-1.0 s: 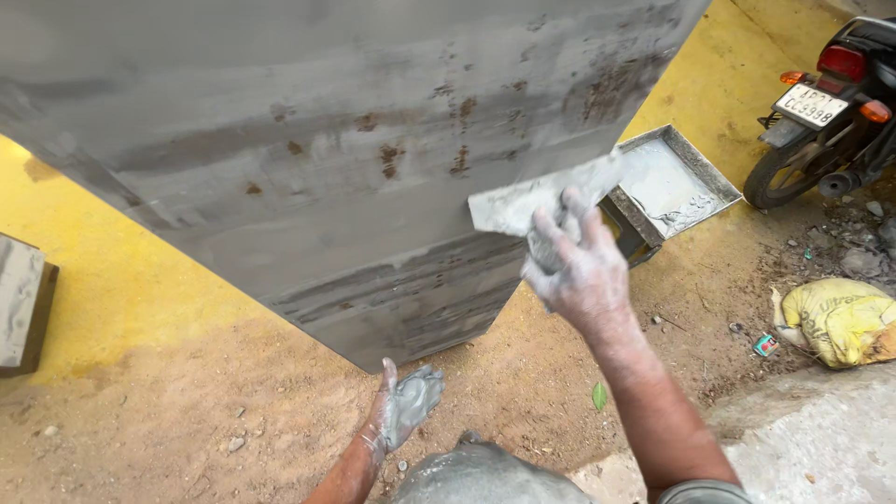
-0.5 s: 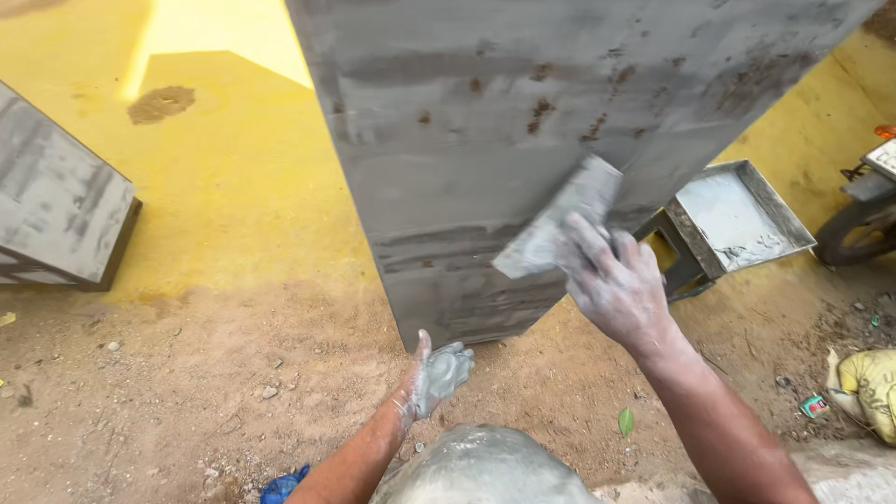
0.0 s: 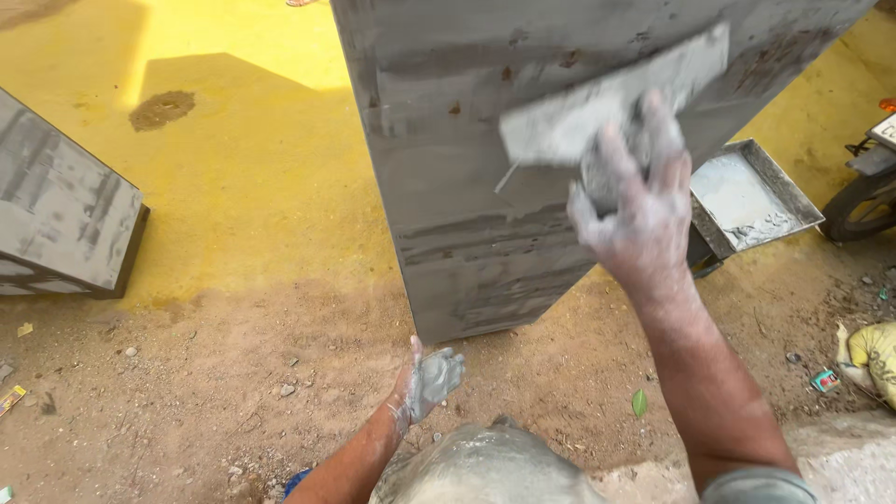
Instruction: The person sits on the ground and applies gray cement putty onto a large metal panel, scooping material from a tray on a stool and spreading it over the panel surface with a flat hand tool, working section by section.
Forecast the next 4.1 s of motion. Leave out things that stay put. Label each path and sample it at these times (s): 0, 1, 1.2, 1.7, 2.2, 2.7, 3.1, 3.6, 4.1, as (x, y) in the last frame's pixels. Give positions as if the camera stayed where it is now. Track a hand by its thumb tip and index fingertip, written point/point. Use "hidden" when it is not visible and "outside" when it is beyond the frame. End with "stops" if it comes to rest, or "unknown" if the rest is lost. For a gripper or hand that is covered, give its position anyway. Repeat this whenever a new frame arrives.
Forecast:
wide metal putty scraper: (616, 112) (441, 169) (511, 202) (457, 199) (480, 315) (563, 346) (680, 146) (734, 64) (608, 243)
left hand: (412, 327)/(462, 342) (365, 310)/(426, 320) (349, 330)/(414, 338) (312, 339)/(379, 342) (360, 305)/(425, 301) (523, 269)/(549, 287) (489, 313)/(520, 338) (507, 306)/(539, 340) (499, 305)/(535, 340)
right hand: (586, 194)/(611, 144) (500, 215)/(457, 200) (533, 236)/(497, 211) (430, 263)/(449, 211) (482, 357)/(486, 311) (606, 406)/(584, 356) (702, 173)/(674, 159) (699, 154)/(744, 81) (603, 278)/(615, 241)

